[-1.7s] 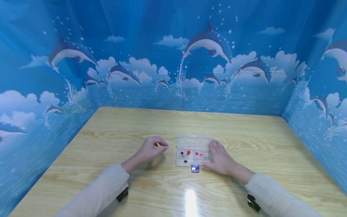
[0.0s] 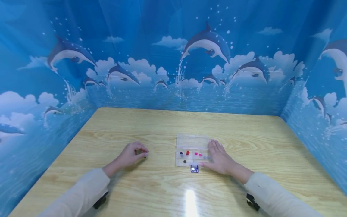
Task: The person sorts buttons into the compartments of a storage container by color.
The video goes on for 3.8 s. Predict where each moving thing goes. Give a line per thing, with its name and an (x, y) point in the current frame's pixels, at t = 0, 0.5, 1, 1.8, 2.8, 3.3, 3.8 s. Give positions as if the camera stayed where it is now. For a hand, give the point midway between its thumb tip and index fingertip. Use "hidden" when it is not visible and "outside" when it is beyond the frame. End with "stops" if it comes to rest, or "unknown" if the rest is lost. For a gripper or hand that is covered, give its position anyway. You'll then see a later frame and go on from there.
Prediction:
black button: (145, 157) (144, 157) (144, 157) (145, 157) (148, 155) (150, 152) (153, 151)

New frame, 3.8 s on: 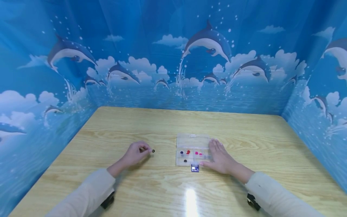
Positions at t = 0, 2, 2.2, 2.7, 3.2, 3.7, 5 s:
black button: (153, 151) (171, 153) (172, 153) (177, 155) (181, 156) (184, 158) (179, 163)
left hand: (150, 152) (168, 154) (169, 154) (174, 155) (178, 156) (181, 158) (172, 153)

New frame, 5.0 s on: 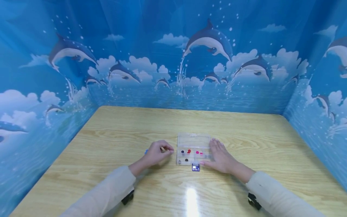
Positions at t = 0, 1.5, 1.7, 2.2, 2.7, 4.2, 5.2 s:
left hand: (172, 152) (154, 145) (152, 146) (148, 149) (145, 153) stops

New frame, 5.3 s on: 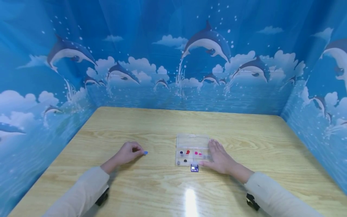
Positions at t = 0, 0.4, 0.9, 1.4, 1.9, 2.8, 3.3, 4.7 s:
blue button: (145, 153) (146, 152) (150, 151) (156, 152) (161, 153) (171, 152) (177, 153) (194, 155)
left hand: (143, 153) (145, 153) (148, 152) (154, 153) (159, 154) (170, 153) (176, 153) (193, 155)

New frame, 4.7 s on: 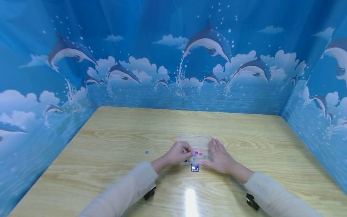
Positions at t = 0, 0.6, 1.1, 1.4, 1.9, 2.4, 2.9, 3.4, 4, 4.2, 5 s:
blue button: (194, 155) (201, 157) (203, 157) (204, 158) hidden hidden hidden hidden hidden hidden hidden
left hand: (193, 155) (198, 157) (201, 158) (202, 159) (202, 157) (195, 154) (189, 153) (183, 154) (176, 152) (173, 151) (158, 150)

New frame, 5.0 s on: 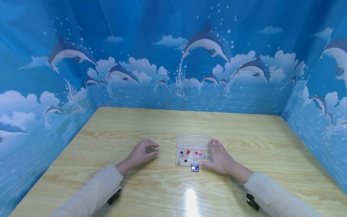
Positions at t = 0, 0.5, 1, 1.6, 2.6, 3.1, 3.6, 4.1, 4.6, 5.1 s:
blue button: hidden hidden hidden hidden (146, 152) (147, 150) (148, 149) (151, 147) (156, 147) (161, 147)
left hand: (158, 150) (152, 152) (149, 153) (147, 153) (145, 153) (145, 151) (147, 150) (149, 149) (155, 148) (160, 148)

